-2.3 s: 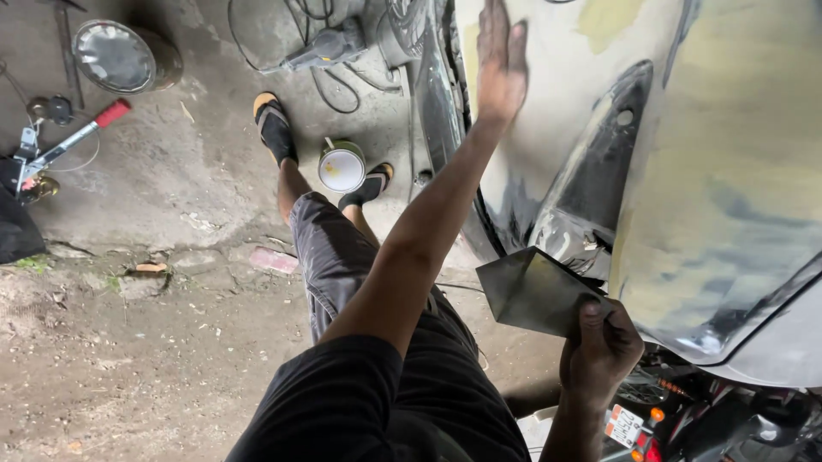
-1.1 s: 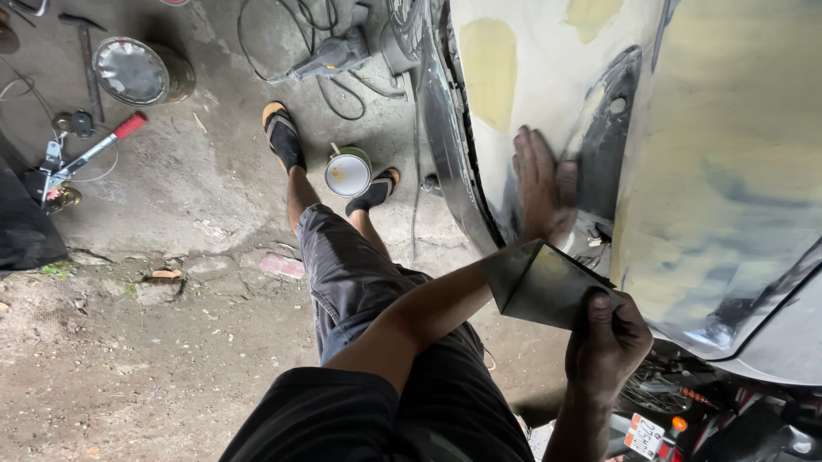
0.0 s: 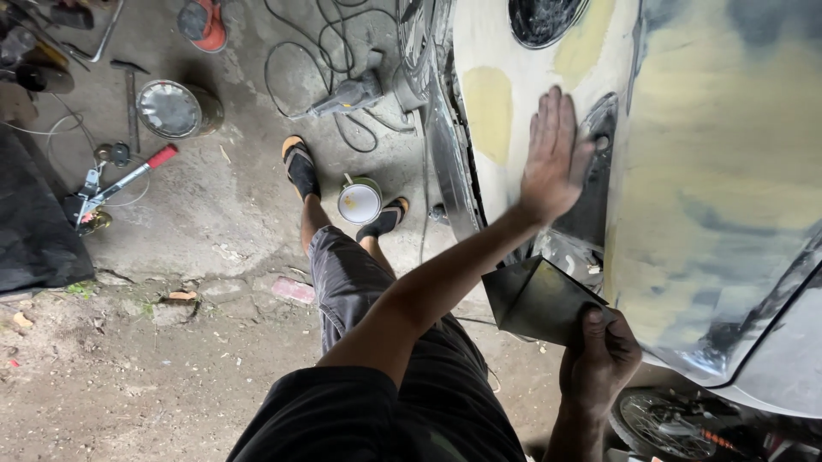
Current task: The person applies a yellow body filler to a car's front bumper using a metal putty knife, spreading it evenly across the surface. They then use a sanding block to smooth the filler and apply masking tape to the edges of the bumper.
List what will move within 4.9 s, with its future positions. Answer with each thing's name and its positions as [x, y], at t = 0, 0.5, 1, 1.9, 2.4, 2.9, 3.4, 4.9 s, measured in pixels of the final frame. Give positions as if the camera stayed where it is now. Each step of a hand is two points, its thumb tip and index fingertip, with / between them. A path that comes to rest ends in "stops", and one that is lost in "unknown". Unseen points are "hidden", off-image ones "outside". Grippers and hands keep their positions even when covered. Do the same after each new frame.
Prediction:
metal putty spreader: [550, 304] [548, 277] [538, 248] [541, 246] [557, 267] [573, 305] [593, 290] [486, 324]
metal putty spreader: [503, 286] [504, 260] [497, 227] [505, 215] [528, 228] [552, 268] [576, 257] hidden
left hand: [582, 133]/[558, 87] outside outside outside [674, 57]/outside [659, 177]/[685, 127] [657, 223]/[662, 204] [501, 46]/outside
right hand: [596, 312]/[586, 317] [595, 287]/[583, 293] [586, 260]/[571, 261] [586, 265]/[573, 261] [592, 292]/[573, 293] [606, 337]/[590, 336] [624, 314]/[618, 309] [504, 349]/[504, 345]

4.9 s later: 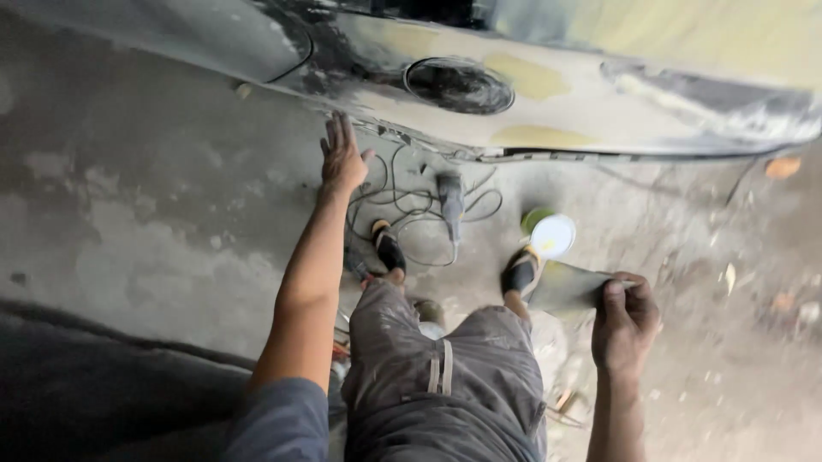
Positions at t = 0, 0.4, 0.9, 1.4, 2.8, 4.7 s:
metal putty spreader: [569, 287] [536, 324] [547, 316] [570, 235] [624, 200] [519, 205]
roll of masking tape: hidden hidden [395, 160] [404, 170] [377, 153] hidden
left hand: [374, 145]/[345, 111] [371, 127]/[362, 107] [410, 171]/[396, 156] [407, 159]/[401, 150] [381, 134]/[380, 135] unknown
right hand: [614, 285]/[611, 282] [581, 313]/[571, 304] [577, 250]/[561, 261] [577, 183]/[647, 167] [660, 151]/[730, 130] [527, 137]/[526, 145]

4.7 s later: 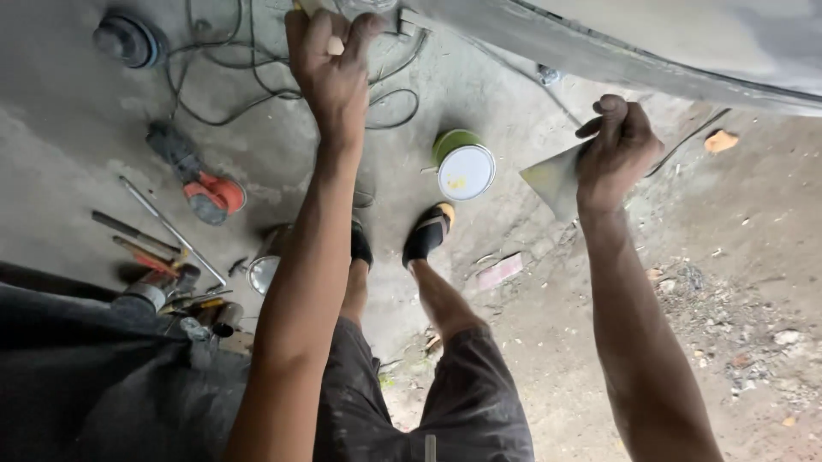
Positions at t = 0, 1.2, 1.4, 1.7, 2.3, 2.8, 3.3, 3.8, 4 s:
metal putty spreader: [556, 180] [537, 175] [549, 227] [595, 257] [558, 276] [607, 279] [677, 203] [678, 181] [682, 153]
roll of masking tape: hidden [352, 5] [493, 118] [561, 178] [531, 211] [586, 221] [656, 124] [640, 112] [631, 101]
right hand: [626, 76]/[603, 82] [595, 54]/[593, 49] [529, 124]/[564, 69] [572, 163]/[582, 146] [526, 207]/[536, 145] [596, 196]/[606, 177] [633, 117]/[686, 100] [639, 97]/[677, 101] [617, 93]/[653, 71]

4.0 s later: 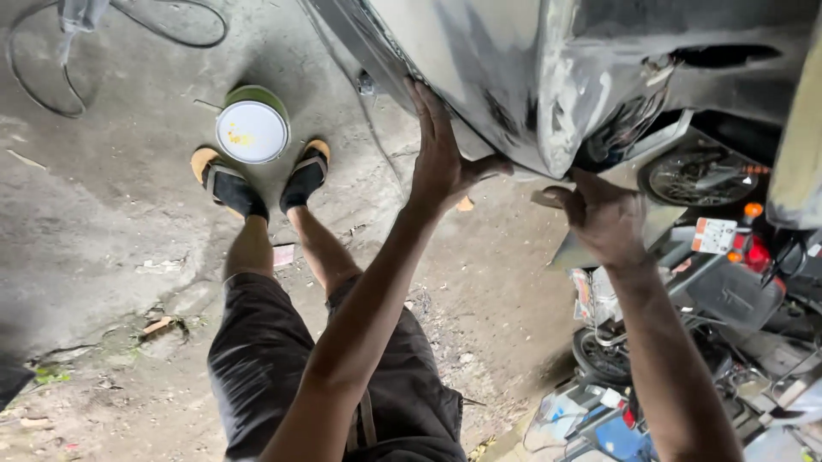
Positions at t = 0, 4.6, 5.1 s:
metal putty spreader: [574, 250] [585, 264] [570, 256]
roll of masking tape: [552, 199] [577, 215] [566, 205]
right hand: [546, 189]/[572, 185] [601, 193]/[617, 192] [594, 189]/[606, 191]

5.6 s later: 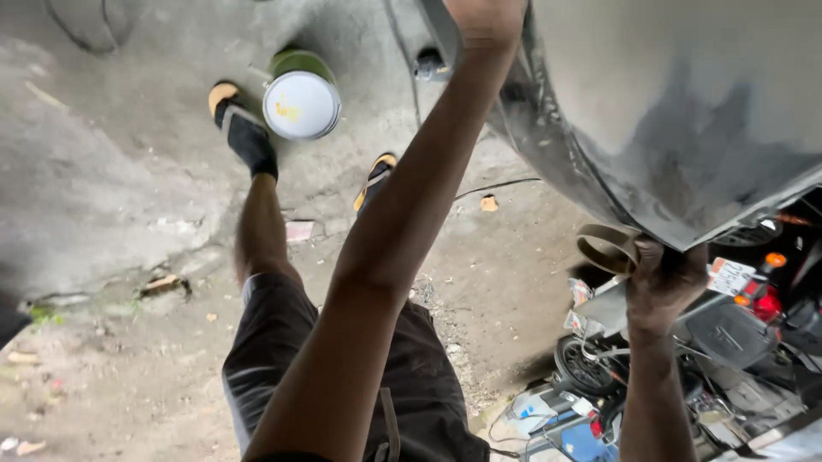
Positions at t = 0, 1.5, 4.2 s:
metal putty spreader: [604, 309] [574, 272] [585, 266]
roll of masking tape: [608, 249] [574, 205] hidden
right hand: [651, 246]/[657, 241] [581, 175]/[643, 122] [580, 199]/[643, 198]

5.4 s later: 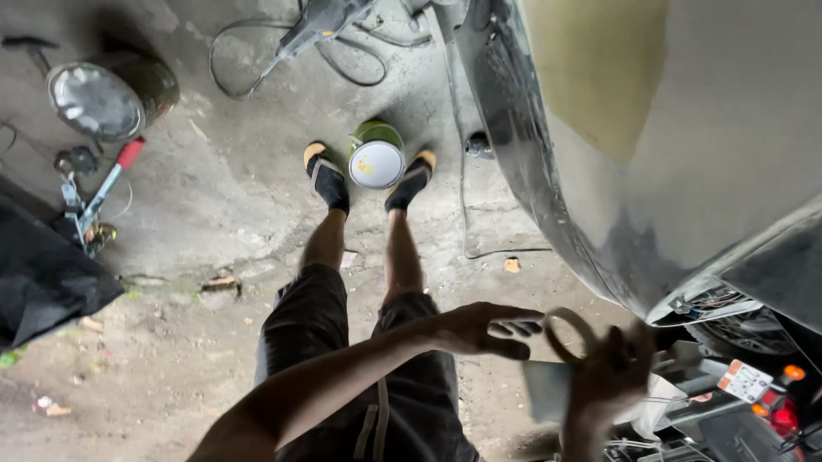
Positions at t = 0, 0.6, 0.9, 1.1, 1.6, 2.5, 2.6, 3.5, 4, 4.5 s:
metal putty spreader: [548, 389] [451, 299] [432, 261] [441, 277] [471, 129] [471, 67] [468, 57] outside [479, 60] [461, 23]
metal putty spreader: hidden hidden hidden [436, 336] [500, 301] [490, 320] stops
roll of masking tape: [570, 336] [467, 232] [462, 213] [470, 215] [543, 244] [527, 269] stops
left hand: [527, 344]/[543, 311] [453, 335]/[455, 276] [459, 300]/[403, 215] [467, 340]/[436, 225] [464, 173]/[463, 162] [478, 74]/[476, 56] [478, 76]/[480, 65] outside [483, 64]/[489, 46] [444, 51]/outside
right hand: [603, 326]/[630, 317] [537, 231]/[498, 230] [467, 271]/[461, 228] [478, 310]/[466, 226] [528, 285]/[534, 256] [514, 305]/[520, 276] stops

